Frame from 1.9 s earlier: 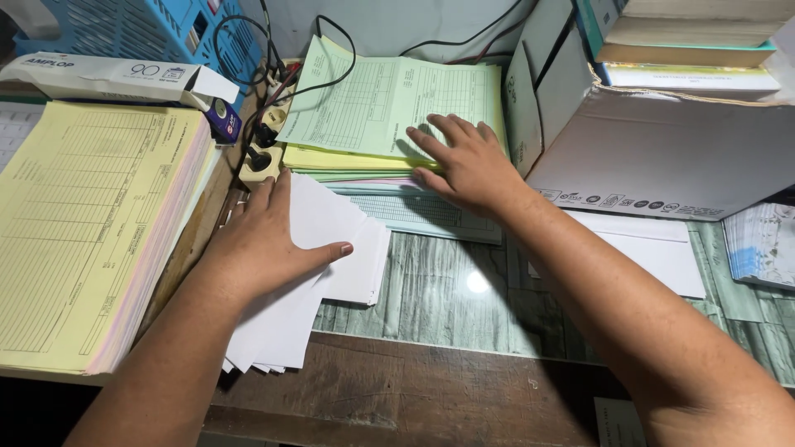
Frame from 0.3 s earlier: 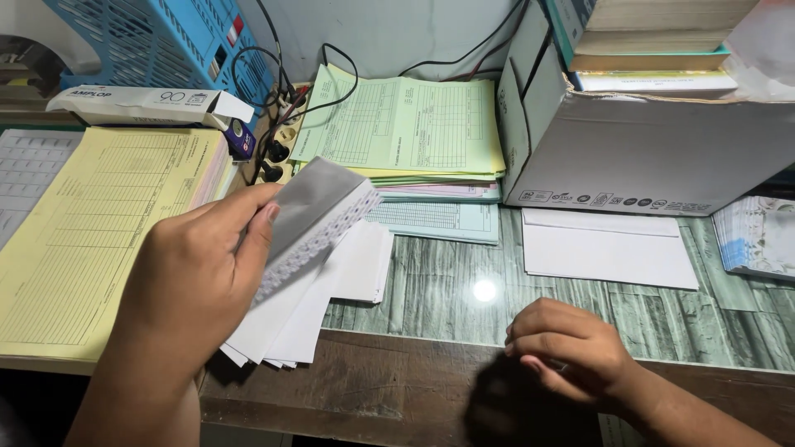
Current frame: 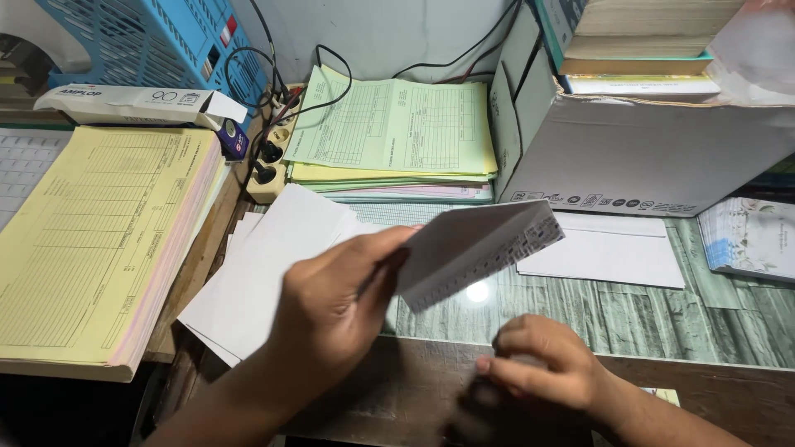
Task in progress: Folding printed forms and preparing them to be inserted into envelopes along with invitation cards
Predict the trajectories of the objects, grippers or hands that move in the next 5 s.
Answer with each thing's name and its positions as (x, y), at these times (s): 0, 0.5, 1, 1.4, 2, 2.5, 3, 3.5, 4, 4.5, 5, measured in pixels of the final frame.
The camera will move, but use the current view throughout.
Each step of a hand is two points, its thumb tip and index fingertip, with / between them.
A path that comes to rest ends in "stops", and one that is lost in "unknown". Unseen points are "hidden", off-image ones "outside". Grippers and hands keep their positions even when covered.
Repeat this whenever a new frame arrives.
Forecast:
white envelope with patterned flap lining: (475, 252) (457, 261) (456, 269) (465, 287) (468, 270) (470, 295) (458, 289) (461, 291) (458, 302) (465, 306) (461, 315)
white printed form with fold creases: hidden hidden hidden hidden hidden hidden (494, 282) (522, 261) (437, 267) (447, 270) (445, 282)
left hand: (397, 264)/(410, 228) (415, 239)/(423, 245) (420, 236)/(429, 235) (468, 281)/(424, 212) (438, 260)/(444, 236) (496, 314)/(421, 214) (481, 297)/(415, 215) (465, 269)/(453, 249) (410, 247)/(423, 248) (422, 256)/(436, 256) (424, 258)/(439, 261)
right hand: (494, 376)/(481, 350) (491, 321)/(485, 270) (501, 318)/(487, 283) (499, 309)/(476, 290) (518, 288)/(510, 275) (504, 314)/(486, 290) (510, 299)/(496, 286) (558, 264)/(576, 241) (522, 285)/(521, 264) (483, 341)/(471, 304) (496, 274)/(499, 237)

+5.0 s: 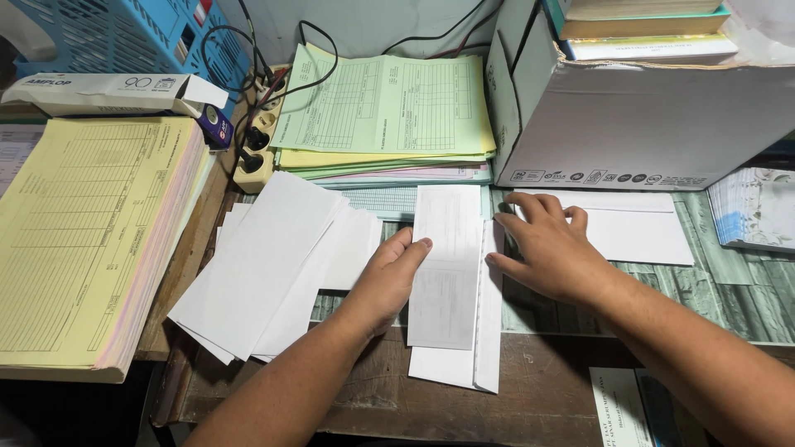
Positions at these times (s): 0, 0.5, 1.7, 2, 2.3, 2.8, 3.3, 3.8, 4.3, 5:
white envelope with patterned flap lining: (462, 300) (479, 305) (612, 233) (633, 257) (639, 249) (641, 203) (601, 228) stops
white printed form with fold creases: (445, 267) (439, 242) (440, 250) (442, 254) (442, 253) (443, 257) (460, 255) (475, 266) (474, 287) (470, 312)
left hand: (421, 243)/(438, 246) (415, 228)/(423, 236) (418, 231)/(412, 223) (418, 234)/(431, 233) (420, 235)/(434, 235) (410, 230)/(416, 218) (422, 239)/(436, 244) (457, 255)/(462, 241) (482, 275)/(456, 246) (480, 285)/(470, 269)
right hand: (497, 257)/(500, 218) (530, 244)/(523, 232) (537, 260)/(563, 211) (560, 252)/(543, 231) (586, 275)/(573, 222) (595, 237)/(580, 199) (528, 259)/(526, 227) (511, 274)/(505, 240) (505, 280)/(504, 248) (490, 283)/(495, 256)

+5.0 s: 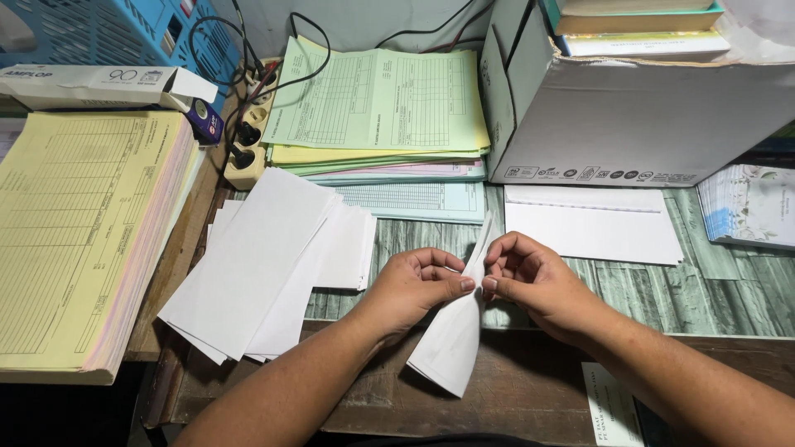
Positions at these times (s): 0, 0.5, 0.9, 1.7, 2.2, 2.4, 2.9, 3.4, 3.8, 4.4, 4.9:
white printed form with fold creases: (462, 310) (462, 309) (486, 288) (478, 221) (478, 336) (482, 339) (474, 339) (488, 345) (485, 342) (481, 344) (496, 348)
left hand: (472, 284)/(461, 267) (473, 275)/(455, 268) (466, 248)/(455, 249) (365, 196)/(354, 187) (367, 307)/(356, 229) (443, 318)/(436, 249) (518, 391)/(529, 310) (530, 437)/(535, 319) (517, 405)/(513, 307) (457, 393)/(418, 277) (511, 392)/(480, 271)
right hand: (481, 281)/(487, 254) (480, 278)/(482, 262) (508, 286)/(500, 266) (575, 212)/(573, 187) (589, 323)/(574, 270) (587, 337)/(581, 252) (525, 358)/(484, 315) (490, 357)/(478, 280) (496, 355)/(505, 273) (505, 365)/(517, 278) (505, 339)/(513, 267)

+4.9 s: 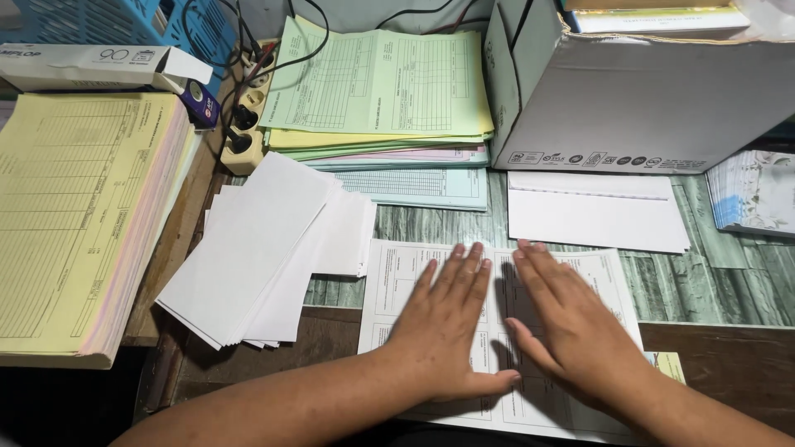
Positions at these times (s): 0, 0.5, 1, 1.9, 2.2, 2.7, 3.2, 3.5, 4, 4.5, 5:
white printed form with fold creases: (499, 335) (490, 327) (492, 328) (508, 240) (422, 94) (374, 119) (373, 77) stops
white envelope with patterned flap lining: (244, 247) (244, 247) (244, 247) (244, 247) (244, 247) (244, 247) (244, 247) (177, 209) hidden (505, 278) (485, 264)
left hand: (513, 379)/(484, 258) (459, 374)/(428, 264) (492, 409)/(480, 295) (342, 240)/(371, 224) (218, 104)/(254, 77) (276, 184)/(255, 136) (323, 206)/(278, 154) (313, 233)/(283, 188) (369, 205)/(366, 192) (488, 244)/(488, 244) (459, 217)/(469, 228)
right hand: (509, 326)/(518, 254) (540, 366)/(559, 276) (505, 405)/(508, 310) (669, 246)/(638, 209) (592, 81)/(561, 59) (485, 140)/(462, 127) (452, 128)/(437, 79) (445, 192)/(400, 134) (492, 308)/(488, 224) (493, 254)/(508, 211) (528, 240)/(539, 174)

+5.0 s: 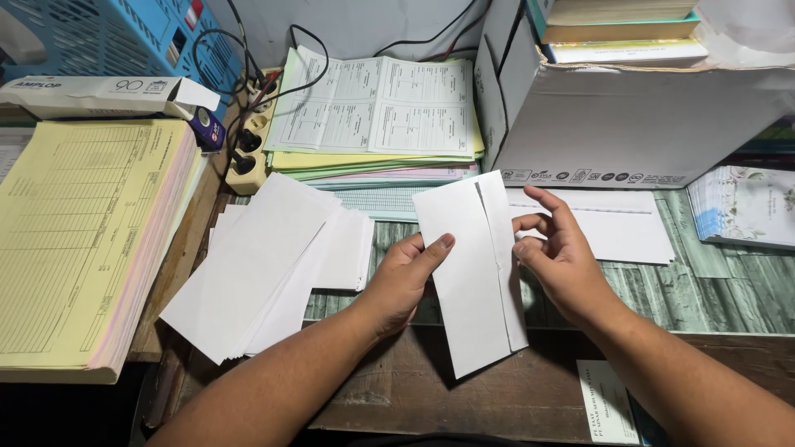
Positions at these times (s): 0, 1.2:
white envelope with patterned flap lining: (471, 273) (464, 257)
left hand: (450, 231)/(461, 242) (457, 269)/(415, 187)
right hand: (518, 253)/(526, 191) (490, 284)/(474, 256)

